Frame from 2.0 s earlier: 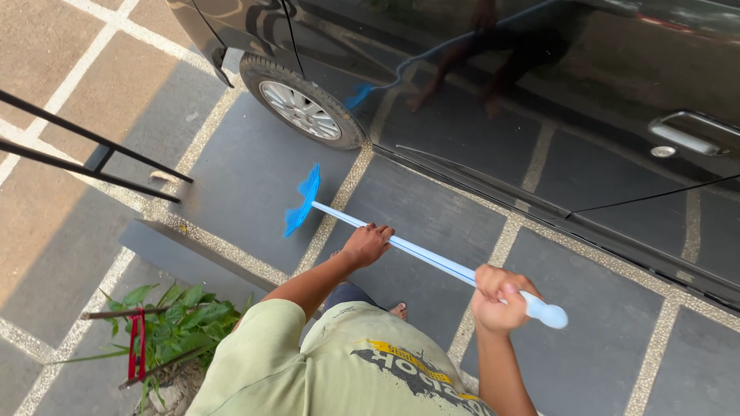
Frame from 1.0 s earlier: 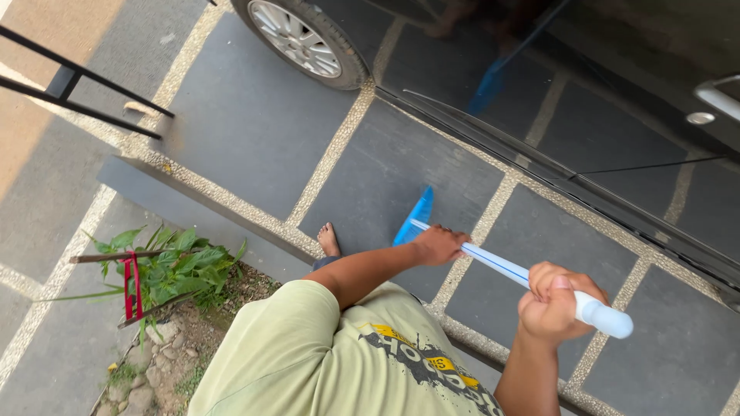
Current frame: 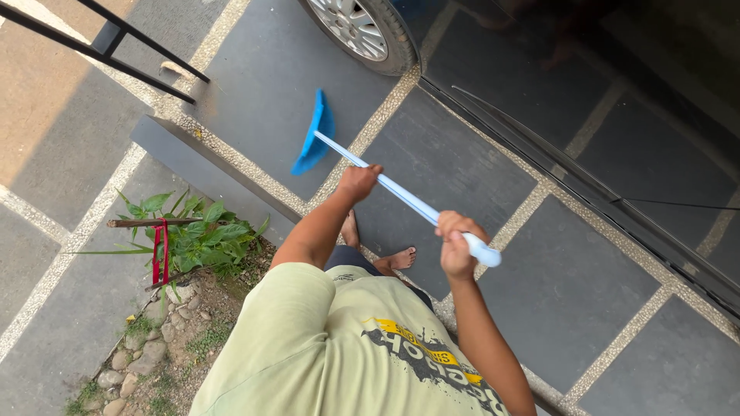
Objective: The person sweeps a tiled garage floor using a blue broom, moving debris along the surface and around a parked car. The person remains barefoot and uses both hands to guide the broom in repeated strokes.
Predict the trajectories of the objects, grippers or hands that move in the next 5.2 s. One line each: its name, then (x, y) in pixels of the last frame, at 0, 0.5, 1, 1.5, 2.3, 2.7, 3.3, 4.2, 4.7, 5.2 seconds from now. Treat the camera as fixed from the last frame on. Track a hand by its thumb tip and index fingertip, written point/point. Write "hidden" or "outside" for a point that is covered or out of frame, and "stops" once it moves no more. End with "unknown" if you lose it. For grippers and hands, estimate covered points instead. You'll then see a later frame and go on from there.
blue broom: (382, 179) (367, 169) (477, 238) (410, 203) (412, 204) (480, 255) (392, 190) (242, 75) (382, 157) (345, 123)
left hand: (377, 182)/(379, 171) (366, 172)/(371, 163) (486, 246)/(493, 239) (421, 213)/(426, 204) (424, 209)/(427, 202) (486, 261)/(492, 255) (404, 199)/(408, 190) (275, 98)/(275, 87) (415, 183)/(420, 174) (376, 152)/(379, 145)
right hand: (455, 233)/(455, 237) (492, 255)/(491, 263) (580, 331)/(576, 346) (444, 239)/(447, 256) (549, 346)/(539, 356) (525, 303)/(516, 315) (419, 226)/(425, 241) (312, 110)/(316, 128) (385, 177)/(383, 201) (303, 113)/(318, 132)

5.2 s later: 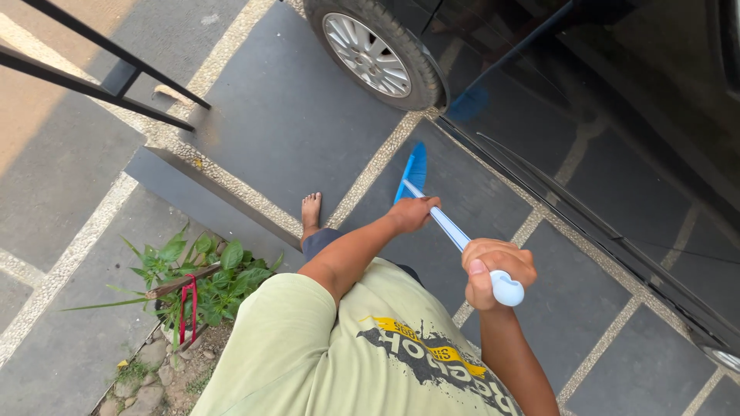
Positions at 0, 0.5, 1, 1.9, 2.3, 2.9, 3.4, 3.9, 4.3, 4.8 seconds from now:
blue broom: (435, 213) (317, 133) (264, 99) (441, 251) (435, 248) (505, 314) (575, 367) (556, 337) (494, 282) (624, 380)
left hand: (433, 217)/(436, 210) (334, 151)/(335, 142) (286, 122)/(287, 110) (435, 260)/(435, 254) (404, 237)/(410, 232) (455, 298)/(467, 288) (523, 344)/(532, 343) (512, 321)/(517, 319) (449, 260)/(455, 256) (576, 366)/(581, 361)
right hand: (474, 260)/(484, 275) (339, 169)/(350, 184) (358, 170)/(364, 185) (450, 326)/(453, 345) (460, 369)/(468, 367) outside outside outside (620, 399)/(606, 404) outside

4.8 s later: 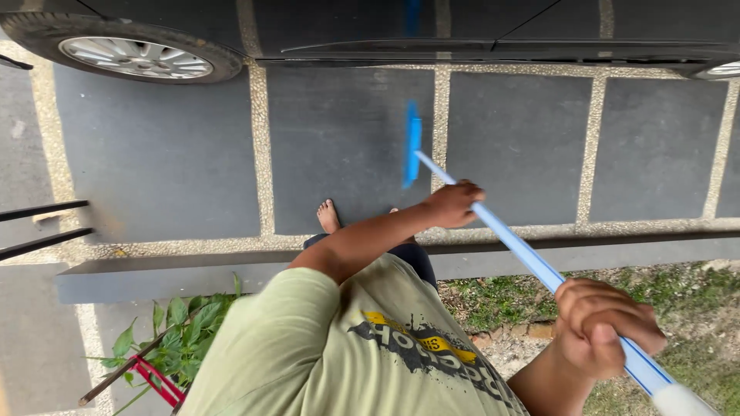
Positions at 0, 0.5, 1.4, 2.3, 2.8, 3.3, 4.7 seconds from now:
blue broom: (478, 208) (482, 174) (430, 168) (553, 135) (466, 165) (334, 168) (443, 159)
left hand: (473, 213)/(475, 205) (469, 176)/(480, 169) (396, 184)/(410, 169) (510, 140)/(527, 131) (434, 168)/(440, 156) (313, 175)/(322, 161) (425, 162)/(427, 153)
right hand: (600, 316)/(591, 329) (485, 209)/(499, 218) (581, 195)/(573, 208) (605, 190)/(620, 192) (542, 214)/(551, 206) (424, 174)/(432, 178) (515, 226)/(523, 216)

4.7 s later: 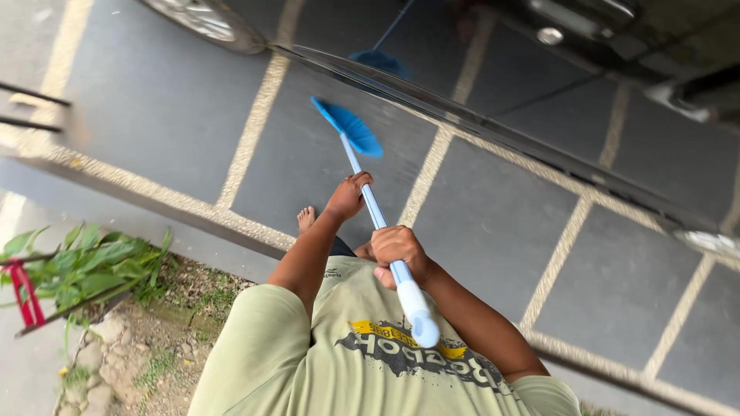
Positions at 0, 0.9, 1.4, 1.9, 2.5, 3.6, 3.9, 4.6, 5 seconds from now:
blue broom: (367, 191) (314, 171) (289, 138) (177, 133) (302, 190) (422, 248) (375, 223) (491, 271) (605, 315)
left hand: (366, 193)/(370, 185) (322, 180)/(333, 173) (307, 145)/(313, 138) (203, 142)/(209, 134) (314, 193)/(320, 185) (406, 238)/(409, 234) (359, 213)/(362, 207) (466, 259)/(473, 249) (564, 301)/(568, 295)
right hand: (381, 273)/(393, 266) (314, 247)/(330, 260) (243, 214)/(257, 208) (167, 170)/(186, 172) (363, 261)/(373, 274) (471, 319)/(470, 330) (454, 288)/(452, 299) outside outside

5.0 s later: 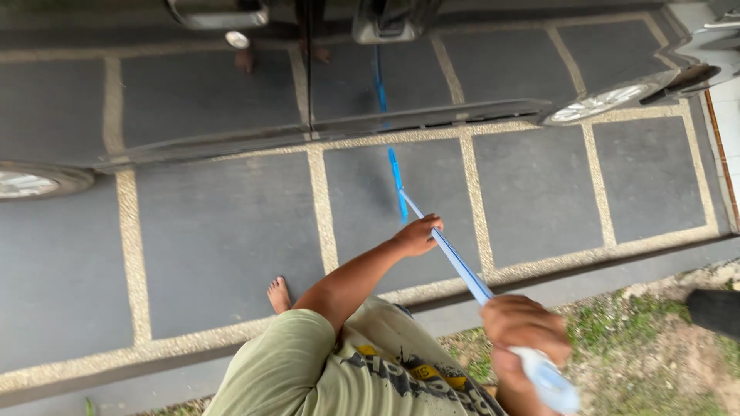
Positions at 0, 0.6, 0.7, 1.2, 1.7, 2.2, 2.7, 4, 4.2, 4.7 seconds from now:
blue broom: (436, 233) (369, 238) (352, 242) (414, 245) (499, 247) (456, 239) (417, 239) (528, 212) (486, 215) (460, 228)
left hand: (438, 238)/(438, 231) (368, 238)/(365, 229) (350, 240)/(345, 229) (410, 250)/(410, 241) (485, 249)/(487, 243) (434, 243)/(428, 233) (386, 242)/(376, 237) (484, 225)/(481, 215) (442, 225)/(438, 217) (417, 238)/(418, 231)
right hand: (503, 355)/(502, 338) (490, 254)/(483, 260) (480, 255)/(472, 261) (557, 347)/(541, 351) (547, 307)/(553, 324) (578, 262)/(573, 261) (574, 259)/(559, 265) (676, 233)/(667, 235) (643, 228)/(625, 232) (655, 245)/(643, 258)

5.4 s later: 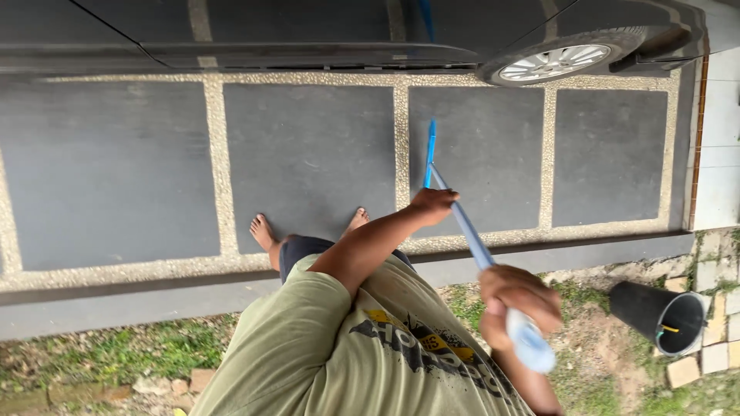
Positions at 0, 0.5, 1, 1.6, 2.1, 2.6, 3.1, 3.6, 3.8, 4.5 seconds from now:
blue broom: (454, 206) (359, 188) (235, 185) (412, 192) (475, 206) (378, 187) (297, 196) (478, 186) (530, 186) (389, 170)
left hand: (445, 208)/(451, 203) (351, 189)/(351, 180) (235, 179)/(237, 179) (402, 190)/(412, 180) (451, 204)/(457, 195) (365, 185)/(365, 175) (287, 194)/(286, 183) (442, 183)/(449, 176) (491, 185)/(495, 179) (362, 171)/(362, 163)
right hand: (495, 290)/(491, 300) (460, 242)/(456, 240) (312, 236)/(318, 238) (478, 330)/(474, 332) (531, 282)/(539, 288) (480, 251)/(479, 255) (453, 249)/(448, 252) (640, 304)/(625, 302) (664, 315)/(642, 310) (554, 213)/(538, 222)

